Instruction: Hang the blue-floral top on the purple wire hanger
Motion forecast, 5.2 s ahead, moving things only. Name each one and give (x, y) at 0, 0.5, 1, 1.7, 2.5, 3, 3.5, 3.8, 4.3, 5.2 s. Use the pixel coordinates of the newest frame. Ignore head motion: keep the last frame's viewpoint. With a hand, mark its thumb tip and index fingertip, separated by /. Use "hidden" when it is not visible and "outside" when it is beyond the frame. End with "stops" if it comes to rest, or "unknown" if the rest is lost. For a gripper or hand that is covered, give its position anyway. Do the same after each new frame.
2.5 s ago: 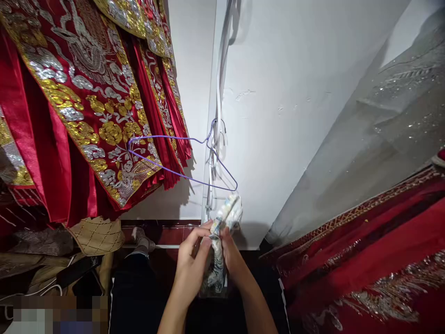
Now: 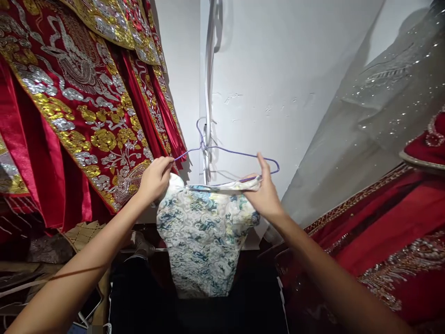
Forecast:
blue-floral top: (204, 234) (214, 217) (209, 220) (202, 242) (187, 225) (201, 224) (200, 222) (197, 224) (216, 210) (210, 216)
purple wire hanger: (212, 165) (210, 161) (208, 163) (164, 182) (216, 170) (209, 167) stops
left hand: (172, 167)/(178, 164) (170, 162)/(171, 161) (161, 167)/(162, 162) (174, 169)/(174, 172) (159, 186)/(175, 191) (183, 238)/(178, 227) (193, 257)/(186, 246) (184, 252)/(171, 245) (214, 253)/(202, 237) (213, 176)/(216, 170)
right hand: (241, 189)/(258, 155) (257, 179)/(252, 181) (254, 186)/(240, 181) (243, 251)/(214, 232) (236, 199)/(248, 169) (232, 190)/(230, 162) (211, 245)/(211, 258) (218, 244)/(220, 262) (212, 246)/(209, 262) (217, 174)/(214, 185)

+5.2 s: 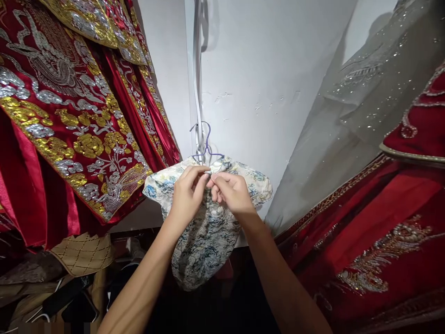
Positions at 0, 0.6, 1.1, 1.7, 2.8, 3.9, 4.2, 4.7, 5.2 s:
blue-floral top: (207, 218) (206, 206) (210, 215) (206, 263) (200, 233) (185, 235) (209, 229) (226, 221) (213, 220)
purple wire hanger: (206, 160) (206, 160) (206, 160) (206, 160) (206, 160) (213, 177) (211, 170) (204, 165) (204, 165)
left hand: (207, 177)/(210, 170) (135, 189)/(139, 194) unknown
right hand: (211, 174)/(208, 186) (217, 217)/(215, 229) (202, 234)/(199, 249) (217, 227)/(195, 233) (230, 191)/(227, 196) (218, 209)/(212, 197) (248, 197)/(257, 168) (254, 168)/(245, 174) unknown

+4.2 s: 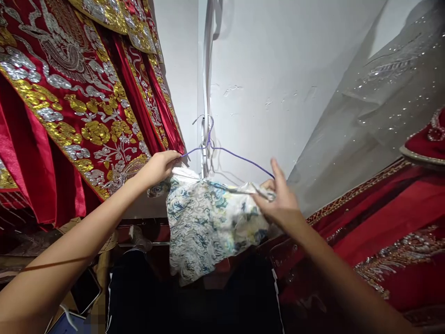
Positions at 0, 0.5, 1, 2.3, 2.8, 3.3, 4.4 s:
blue-floral top: (209, 223) (226, 217) (213, 215) (186, 268) (147, 249) (197, 220) (193, 212)
purple wire hanger: (214, 165) (207, 160) (208, 159) (178, 211) (156, 180) (197, 158) (198, 161)
left hand: (175, 165)/(184, 162) (171, 155)/(172, 156) (172, 163)/(173, 161) (199, 204)/(191, 209) (174, 160)/(175, 168) (165, 218)/(172, 212) (194, 246)/(191, 233)
right hand: (251, 195)/(262, 166) (259, 166)/(249, 171) unknown

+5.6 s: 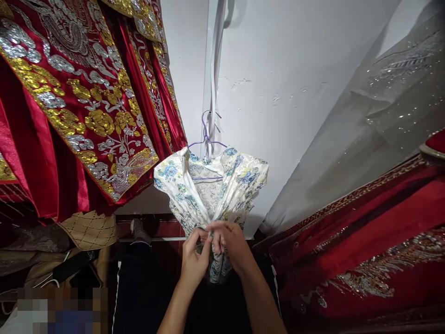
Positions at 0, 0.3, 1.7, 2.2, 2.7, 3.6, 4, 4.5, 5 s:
blue-floral top: (211, 202) (207, 205) (215, 203) (209, 239) (201, 225) (200, 216) (207, 207) (222, 206) (211, 204)
purple wire hanger: (207, 160) (207, 160) (207, 160) (207, 160) (207, 160) (218, 153) (211, 151) (218, 143) (212, 149)
left hand: (210, 239)/(208, 244) (211, 235)/(209, 242) (184, 201)/(183, 201) (208, 189)/(209, 194) unknown
right hand: (213, 220)/(207, 230) (213, 162)/(207, 169) (217, 201)/(215, 209) (215, 191)/(204, 204) (214, 173)/(209, 161) (225, 190)/(218, 178) (248, 166)/(251, 157) (271, 153)/(263, 158) unknown

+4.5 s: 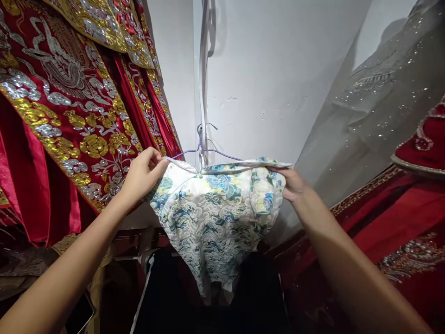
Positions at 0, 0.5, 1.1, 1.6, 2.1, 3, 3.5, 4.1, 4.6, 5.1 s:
blue-floral top: (214, 221) (204, 219) (204, 221) (183, 282) (204, 193) (202, 243) (196, 244) (200, 240) (199, 245) (208, 244)
purple wire hanger: (205, 161) (200, 166) (164, 173) (171, 248) (242, 155) (209, 171) (208, 176) stops
left hand: (167, 163)/(163, 163) (173, 168)/(170, 171) (174, 174)/(175, 166) (213, 179)/(218, 182) (167, 227)/(179, 221) outside/(237, 292) unknown

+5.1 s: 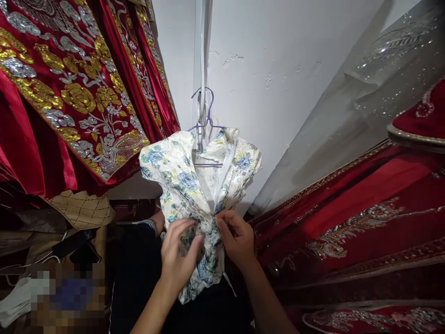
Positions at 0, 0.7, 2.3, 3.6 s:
blue-floral top: (200, 204) (206, 197) (202, 243) (193, 212)
left hand: (194, 235)/(190, 224) (212, 229)/(214, 228) (220, 197)/(222, 197) (150, 195)/(161, 193)
right hand: (219, 222)/(216, 222) (224, 144)/(222, 144) unknown

